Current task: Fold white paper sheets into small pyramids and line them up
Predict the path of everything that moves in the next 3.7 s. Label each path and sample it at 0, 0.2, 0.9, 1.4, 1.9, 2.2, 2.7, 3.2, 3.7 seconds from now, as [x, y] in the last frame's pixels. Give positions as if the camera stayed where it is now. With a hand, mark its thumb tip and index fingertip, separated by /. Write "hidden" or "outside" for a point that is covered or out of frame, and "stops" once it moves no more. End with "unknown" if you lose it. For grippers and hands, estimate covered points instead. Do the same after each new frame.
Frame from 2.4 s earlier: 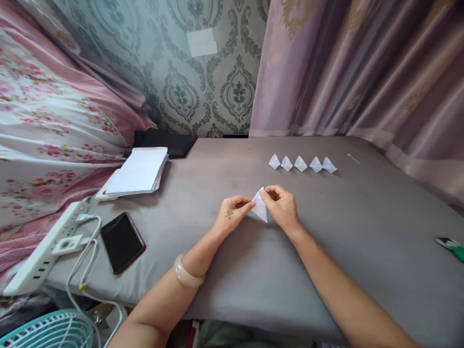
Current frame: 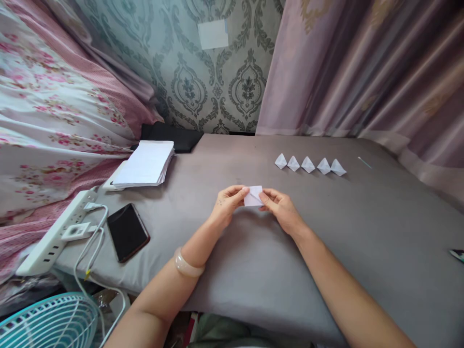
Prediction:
left hand: [250, 189]/[249, 191] [251, 189]/[247, 192] [256, 199]/[251, 203] [256, 198]/[249, 204] [246, 208]/[251, 201] [250, 209]/[253, 207] [252, 208]/[252, 208] [250, 201]/[249, 204] [248, 200]/[245, 203]
right hand: [258, 195]/[255, 193] [256, 195]/[253, 196] [263, 188]/[258, 197] [259, 193]/[256, 198] [259, 202]/[260, 196] [262, 202]/[259, 200] [268, 209]/[255, 205] [262, 202]/[260, 206] [263, 200]/[265, 205]

